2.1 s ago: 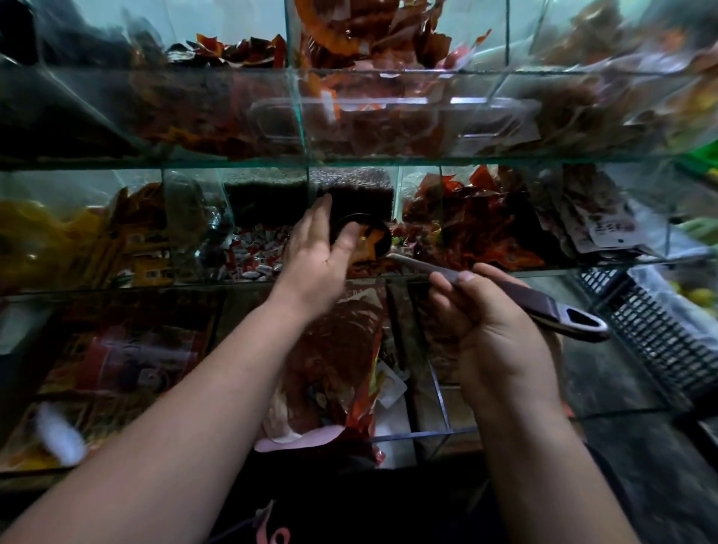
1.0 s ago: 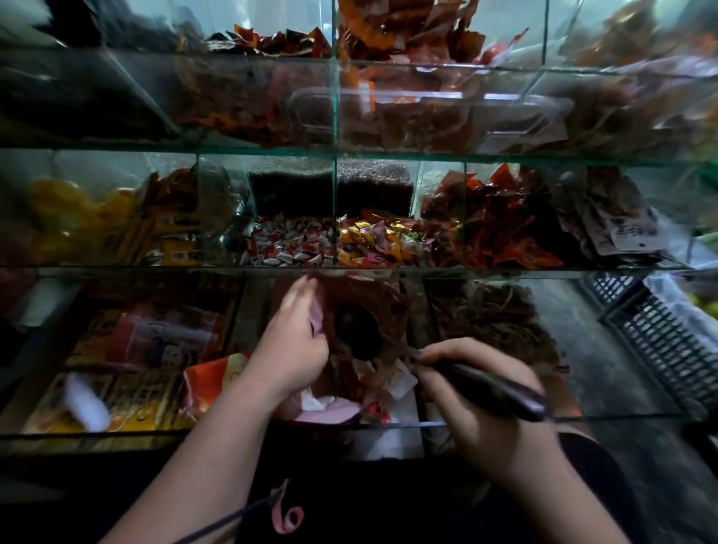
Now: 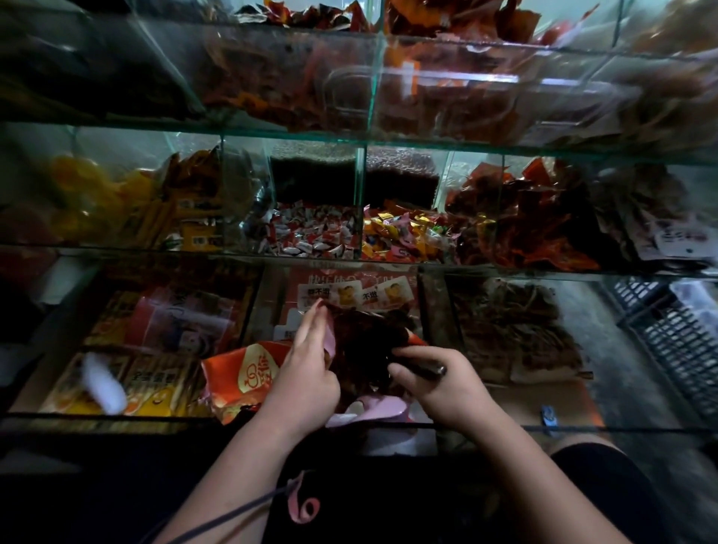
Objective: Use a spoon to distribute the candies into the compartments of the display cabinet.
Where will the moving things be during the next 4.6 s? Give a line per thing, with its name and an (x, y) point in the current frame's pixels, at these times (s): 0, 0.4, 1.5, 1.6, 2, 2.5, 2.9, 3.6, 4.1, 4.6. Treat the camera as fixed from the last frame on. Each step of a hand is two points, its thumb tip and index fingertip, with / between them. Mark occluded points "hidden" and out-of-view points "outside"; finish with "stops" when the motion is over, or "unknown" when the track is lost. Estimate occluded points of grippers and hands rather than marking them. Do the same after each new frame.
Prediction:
metal ladle with dark handle: (402, 361) (429, 369) (528, 300) (538, 279) (461, 255) (535, 342) (388, 355) (412, 376) (438, 362) (466, 354)
open red foil-lined candy bag: (365, 361) (379, 363) (376, 356) (376, 356) (371, 356) (392, 366) (388, 346) (382, 356) stops
left hand: (321, 367)/(320, 301) (325, 371)/(324, 304) (352, 265)/(329, 239) (358, 271)/(337, 251) (337, 330)/(322, 307) (343, 337)/(344, 286) (335, 353)/(345, 290) (340, 361)/(337, 298) (333, 353)/(330, 292) (335, 332)/(328, 302)
right hand: (390, 369)/(390, 356) (449, 339)/(437, 354) (565, 298)/(563, 300) (573, 277)/(575, 279) (458, 304)/(448, 281) (504, 391)/(521, 447) (390, 403)/(369, 375) (396, 381)/(399, 387) (456, 332)/(457, 351) (501, 323)/(491, 341)

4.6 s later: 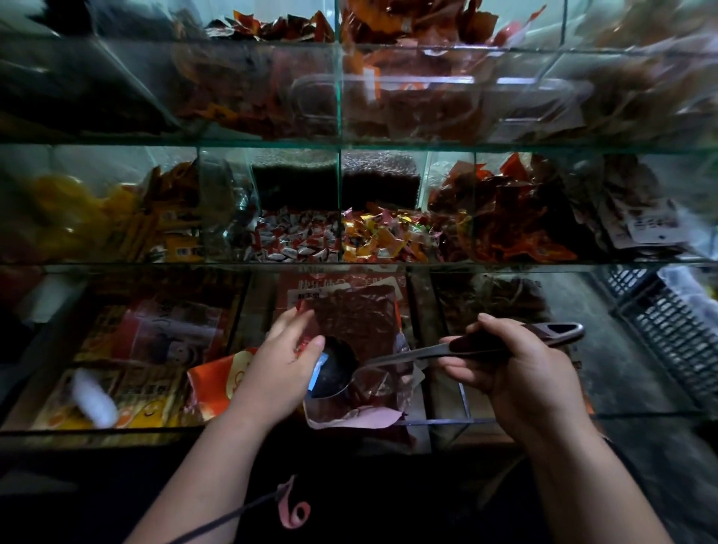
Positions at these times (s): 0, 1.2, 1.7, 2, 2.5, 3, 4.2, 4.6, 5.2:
metal ladle with dark handle: (443, 349) (496, 235) (453, 276) (429, 299) (390, 337) (399, 345) (448, 347) (448, 343) (455, 334)
open red foil-lined candy bag: (359, 353) (364, 353) (364, 353) (372, 348) (368, 355) (369, 337) (372, 340) (364, 334) (369, 341)
scoop of colorful wrapped candies: hidden hidden hidden hidden hidden hidden (335, 354) (329, 334) (364, 341)
left hand: (318, 334)/(312, 306) (399, 184)/(373, 160) (318, 301)/(316, 292) (343, 337)/(310, 320) (317, 331)/(316, 342) (329, 311)/(329, 316) (307, 317)/(308, 311) (313, 319)/(302, 298) (308, 330)/(308, 303)
right hand: (476, 317)/(466, 334) (532, 221)/(524, 224) unknown

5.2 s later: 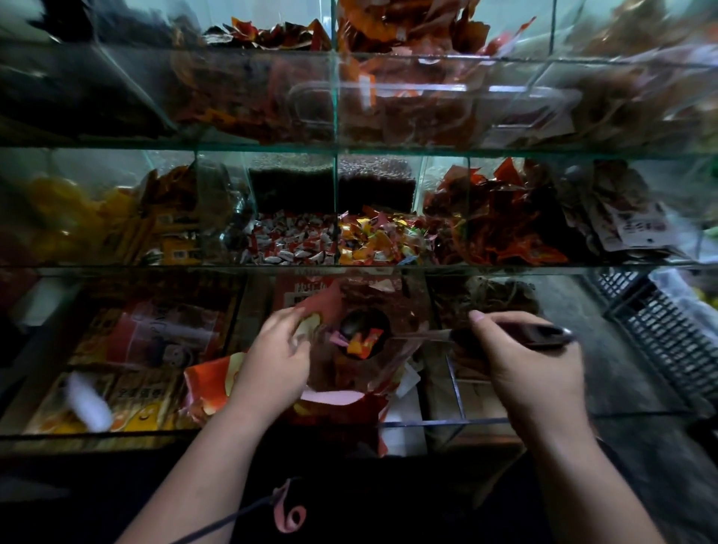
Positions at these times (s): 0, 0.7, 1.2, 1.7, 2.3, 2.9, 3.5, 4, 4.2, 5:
metal ladle with dark handle: (449, 335) (395, 353) (421, 347) (423, 355) (438, 355) (490, 344) (524, 276) (446, 237) (472, 273) (417, 376)
open red foil-lined candy bag: (365, 342) (355, 345) (373, 349) (354, 342) (368, 339) (368, 339) (368, 339) (368, 339) (368, 336) (391, 342)
scoop of colorful wrapped candies: (359, 342) hidden hidden (316, 346) (319, 335) (361, 303) (412, 226) hidden hidden hidden
left hand: (304, 332)/(304, 305) (331, 391)/(320, 315) (331, 400)/(338, 318) (301, 370)/(288, 307) (319, 347)/(315, 319) (363, 314)/(358, 273) (414, 228)/(404, 194) (363, 249)/(348, 221) (315, 316)/(318, 314) (355, 339)/(356, 269)
right hand: (473, 312)/(475, 317) (375, 350)/(380, 354) (407, 335)/(406, 342) (445, 337)/(444, 346) (477, 339)/(475, 346) (546, 333)/(538, 333) (557, 277)/(568, 277) (445, 259)/(442, 247) (477, 271)/(479, 244) (408, 404)/(401, 388)

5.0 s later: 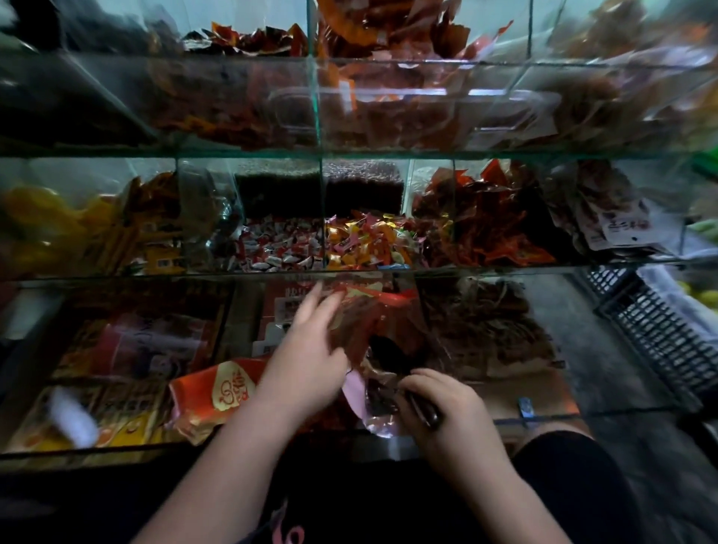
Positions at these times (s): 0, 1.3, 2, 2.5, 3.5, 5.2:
metal ladle with dark handle: (406, 381) (381, 357) (378, 350) (355, 359) (431, 381) hidden
open red foil-lined candy bag: (379, 348) (367, 355) (355, 360) (352, 362) (360, 376) (355, 378)
left hand: (343, 346)/(342, 275) (304, 365)/(312, 328) (310, 364)/(314, 342) (300, 359)/(306, 342) (354, 351)/(338, 326) (306, 325)/(293, 309)
right hand: (398, 410)/(390, 394) (356, 382)/(362, 372) (369, 355)/(371, 347) (354, 355)/(350, 358) (443, 387)/(451, 370) unknown

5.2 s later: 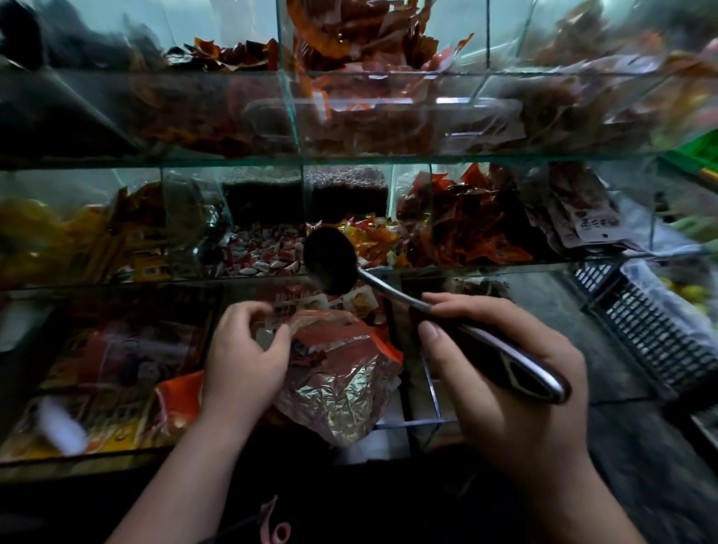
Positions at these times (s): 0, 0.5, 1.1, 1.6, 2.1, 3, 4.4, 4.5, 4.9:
metal ladle with dark handle: hidden (384, 389) (325, 341) (311, 342) (399, 349) (461, 368) (377, 371) (358, 350) (344, 350)
open red foil-lined candy bag: (337, 376) (330, 362) (312, 356) (309, 350) (339, 346) (353, 374) (336, 343) (333, 343) (324, 353)
left hand: (288, 325)/(275, 310) (271, 323)/(274, 322) (268, 340)/(275, 359) (251, 334)/(262, 358) (275, 319)/(284, 343) (343, 341)/(330, 313) (282, 338)/(278, 361) (280, 340)/(277, 361) (271, 345)/(264, 360)

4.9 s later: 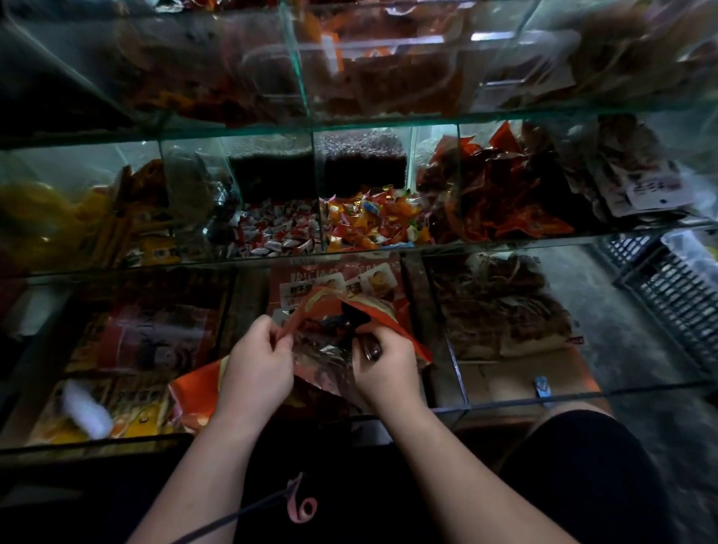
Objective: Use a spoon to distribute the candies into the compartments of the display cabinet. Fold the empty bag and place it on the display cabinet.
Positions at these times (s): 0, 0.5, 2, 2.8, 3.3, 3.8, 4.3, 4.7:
metal ladle with dark handle: (363, 334) (438, 341) (447, 347) (474, 332) (460, 212) (370, 228) stops
open red foil-lined candy bag: (342, 340) (391, 298) (346, 357) (359, 352) (359, 352) (339, 352) (335, 362) (349, 346)
left hand: (286, 330)/(279, 347) (401, 328)/(399, 332) (283, 321)/(275, 346) (342, 293)/(330, 270) (341, 181)/(329, 165) (303, 336)/(274, 313) (265, 328)/(274, 325) (257, 341)/(232, 287)
right hand: (358, 339)/(354, 335) (407, 323)/(411, 322) (481, 335)/(480, 341) (515, 315)/(505, 312) (478, 209)/(487, 208) (367, 277)/(370, 241) (381, 369)/(404, 318) (458, 337)/(459, 362)

